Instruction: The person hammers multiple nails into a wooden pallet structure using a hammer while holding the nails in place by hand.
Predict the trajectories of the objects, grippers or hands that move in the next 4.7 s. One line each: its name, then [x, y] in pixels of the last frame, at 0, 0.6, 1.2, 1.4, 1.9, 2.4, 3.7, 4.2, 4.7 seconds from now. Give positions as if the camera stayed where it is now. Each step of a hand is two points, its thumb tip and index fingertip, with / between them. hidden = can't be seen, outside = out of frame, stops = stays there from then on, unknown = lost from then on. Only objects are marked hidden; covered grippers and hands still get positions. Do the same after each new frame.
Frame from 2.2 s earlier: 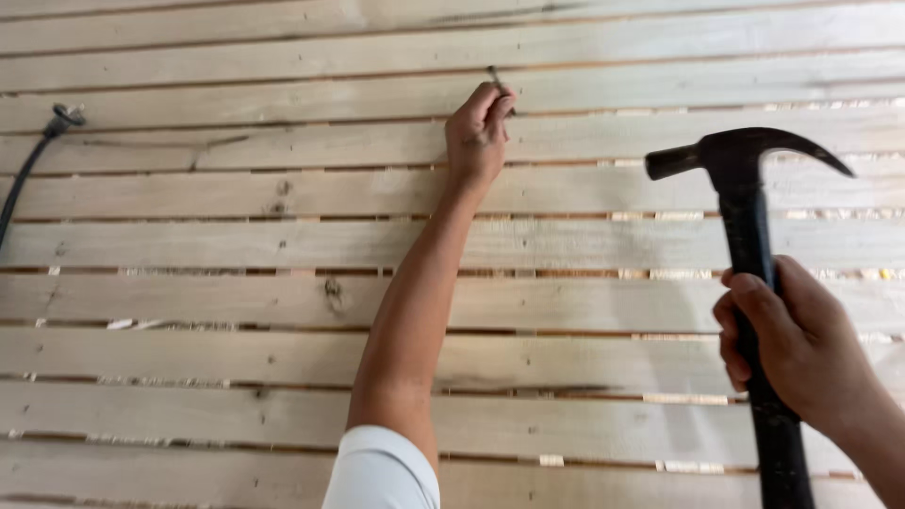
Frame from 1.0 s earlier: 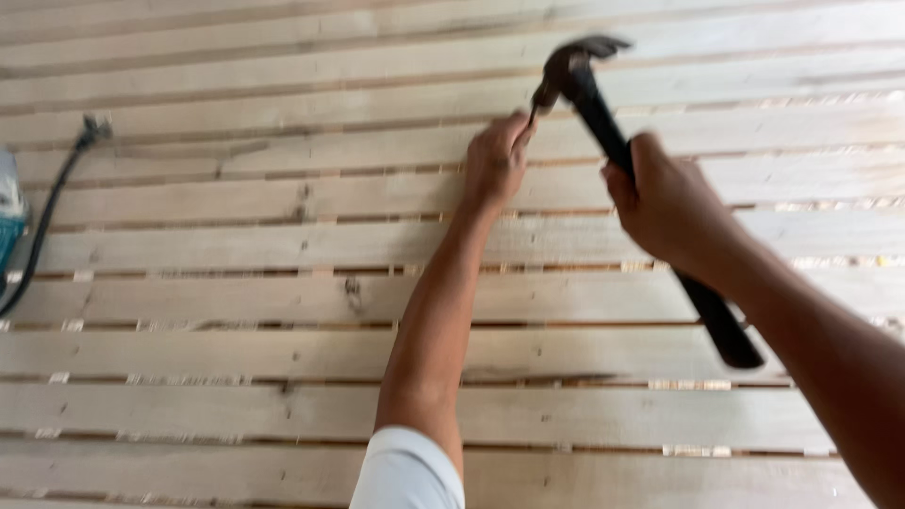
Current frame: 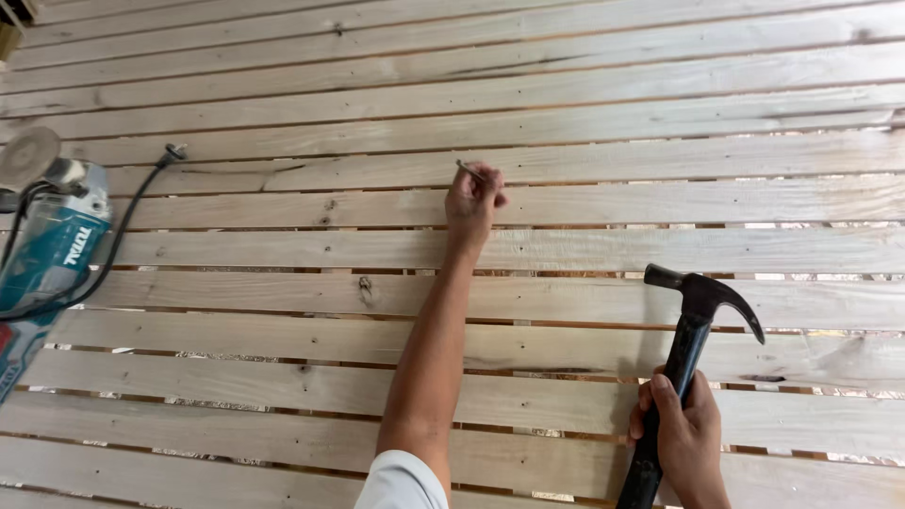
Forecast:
black claw hammer: [677, 370] [672, 379] [663, 387] [655, 381] [649, 375] [650, 378] [626, 214] [615, 211] [725, 375]
large dark metal nail: [474, 174] [481, 201] [476, 209] [473, 218] [477, 216] hidden [538, 192] [539, 194] [495, 189]
left hand: [496, 168]/[494, 171] [491, 204]/[500, 200] [492, 207]/[494, 202] [491, 217]/[492, 212] [489, 216]/[491, 217] [508, 221]/[512, 227] [543, 202]/[539, 198] [542, 203]/[537, 199] [514, 192]/[521, 195]
right hand: [658, 372]/[654, 382] [650, 380]/[653, 383] [641, 379]/[644, 385] [636, 370]/[640, 377] [634, 359]/[642, 364] [639, 363]/[646, 365] [606, 229]/[626, 229] [617, 221]/[635, 218] [712, 383]/[706, 393]

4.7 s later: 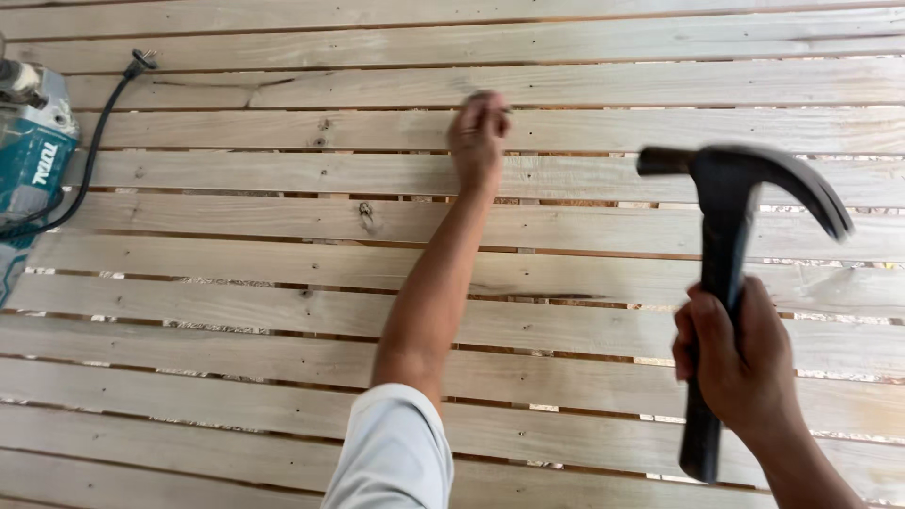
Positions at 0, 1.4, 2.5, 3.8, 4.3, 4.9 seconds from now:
black claw hammer: [720, 283] [635, 193] [836, 267] [670, 366] [778, 225] [679, 301]
large dark metal nail: [484, 99] [534, 157] [533, 190] [534, 212] [538, 212] [534, 219]
left hand: [505, 102]/[512, 107] [532, 158]/[535, 150] [536, 198]/[536, 194] [540, 222]/[538, 218] [541, 223]/[539, 220] [533, 228]/[533, 226]
right hand: [706, 291]/[698, 302] [619, 206]/[642, 213] [762, 297]/[753, 290] [649, 375]/[654, 379] [688, 285]/[694, 285] [657, 330]/[665, 335]

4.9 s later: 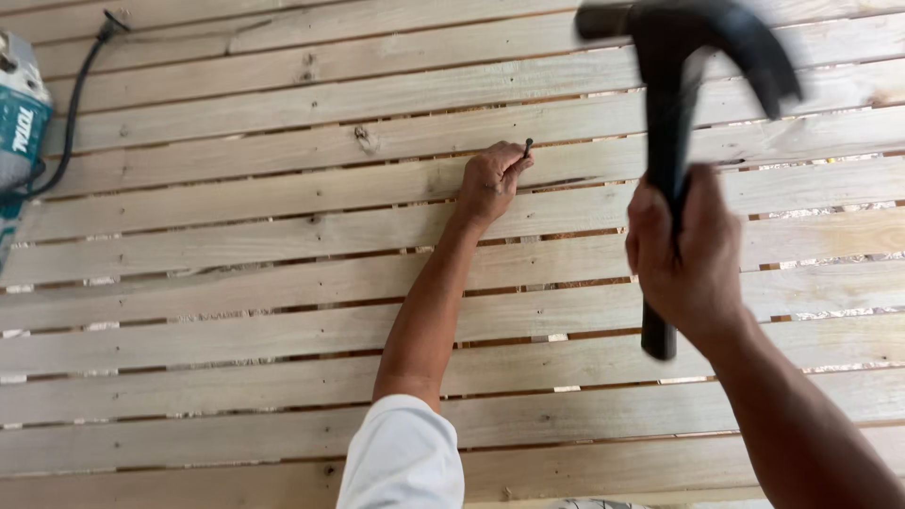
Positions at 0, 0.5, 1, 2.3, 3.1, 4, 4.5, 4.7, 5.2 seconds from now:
black claw hammer: [667, 170] [718, 337] [805, 276] [712, 394] [634, 314] [750, 425] [715, 399] [770, 377] [741, 361]
large dark metal nail: [526, 150] [531, 185] [537, 195] [544, 237] [544, 249] [550, 275] [551, 278] [554, 281] [560, 292]
left hand: [526, 158]/[526, 157] [538, 196]/[537, 194] [541, 205]/[539, 201] [547, 246]/[545, 240] [548, 255]/[544, 249] [558, 287]/[554, 280] [559, 290]/[555, 285] [560, 292]/[557, 287] [562, 298]/[560, 296]
right hand: [650, 198]/[658, 207] [702, 346]/[700, 351] [760, 315]/[756, 308] [697, 401]/[700, 411] [620, 324]/[640, 323] [733, 436]/[732, 438] [699, 416]/[707, 413] [742, 404]/[750, 403] [714, 384]/[727, 380]

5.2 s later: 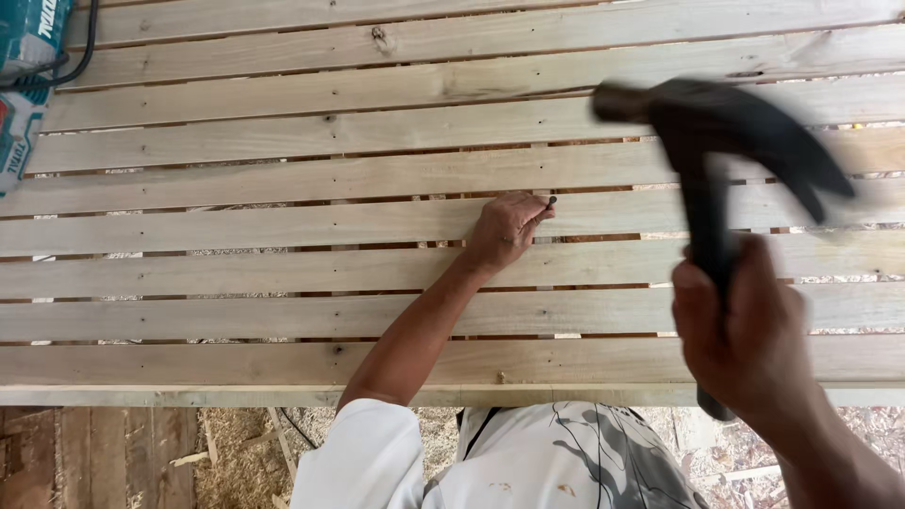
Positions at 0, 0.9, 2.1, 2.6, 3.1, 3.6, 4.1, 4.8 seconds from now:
black claw hammer: [713, 252] [789, 357] [634, 312] [642, 325] [736, 396] [686, 395] [781, 421] [640, 375]
large dark metal nail: [549, 205] [515, 222] [540, 244] [538, 242] [551, 265] [548, 285] [549, 290] [548, 308]
left hand: [551, 211]/[549, 209] [525, 228]/[530, 224] [544, 253]/[542, 244] [537, 243]/[536, 238] [556, 283]/[557, 277] [552, 297]/[551, 290] [551, 300]/[550, 293] [552, 299]/[558, 292]
right hand: [680, 274]/[698, 273] [764, 370]/[759, 370] [617, 325]/[636, 334] [627, 330]/[644, 331] [716, 399]/[716, 405] [668, 413]/[676, 409] [742, 441]/[755, 433] [633, 393]/[646, 386]

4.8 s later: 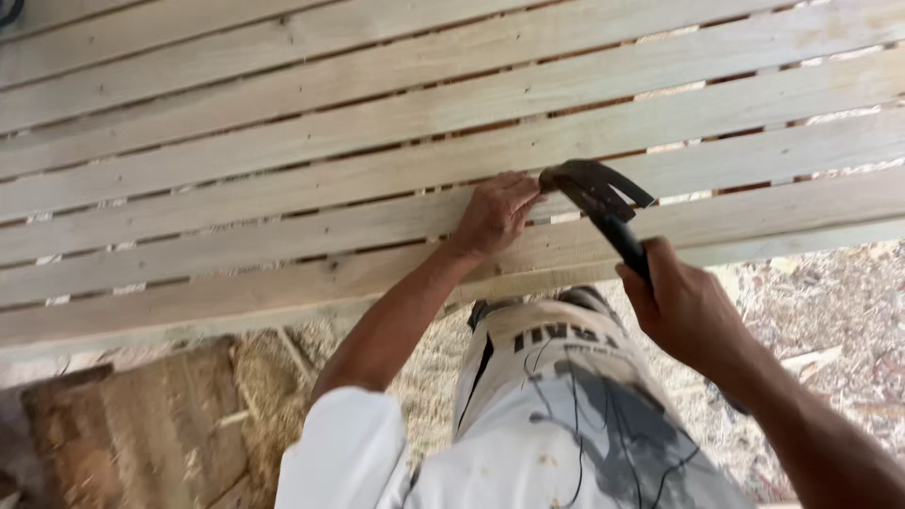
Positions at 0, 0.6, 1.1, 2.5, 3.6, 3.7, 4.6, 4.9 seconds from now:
black claw hammer: [636, 257] [734, 302] [684, 311] [652, 305] outside [904, 300] outside outside
large dark metal nail: [539, 202] [539, 218] [541, 233] hidden [734, 188] [730, 186] [681, 152] [714, 141]
left hand: [544, 198]/[550, 189] [541, 224]/[543, 223] [544, 245]/[541, 242] [533, 249]/[541, 240] [737, 203]/[732, 195] [729, 203]/[726, 196] [704, 166]/[703, 164] [718, 156]/[715, 153]
right hand: [629, 275]/[642, 269] [712, 315]/[715, 322] [670, 332]/[680, 321] [637, 328]/[649, 321] [895, 320]/[896, 317] [889, 314]/[895, 310] outside outside

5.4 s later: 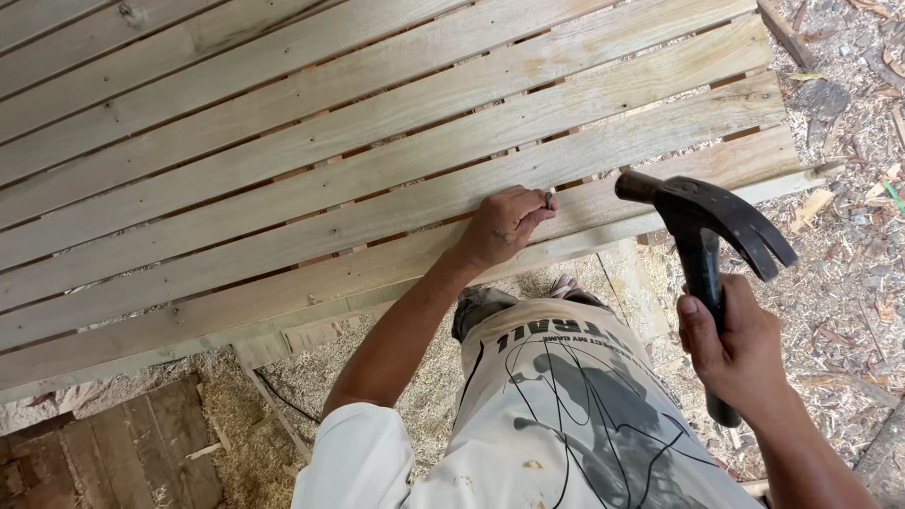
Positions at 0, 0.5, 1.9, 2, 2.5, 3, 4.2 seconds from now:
black claw hammer: [704, 290] [669, 283] [738, 278] [716, 278] [680, 257] [792, 201] [694, 221]
large dark metal nail: [547, 201] [556, 209] [500, 146] [511, 149] [521, 155] [523, 160] [524, 91]
left hand: [552, 215]/[551, 207] [554, 221]/[554, 211] [511, 160]/[512, 161] [519, 161]/[519, 160] [526, 169]/[524, 163] [526, 168]/[526, 164] [525, 105]/[524, 100]
right hand: [684, 301]/[694, 300] [656, 288]/[671, 282] [719, 286]/[721, 296] [700, 282]/[705, 293] [661, 269]/[672, 272] [706, 248]/[713, 228] [672, 233]/[685, 244]

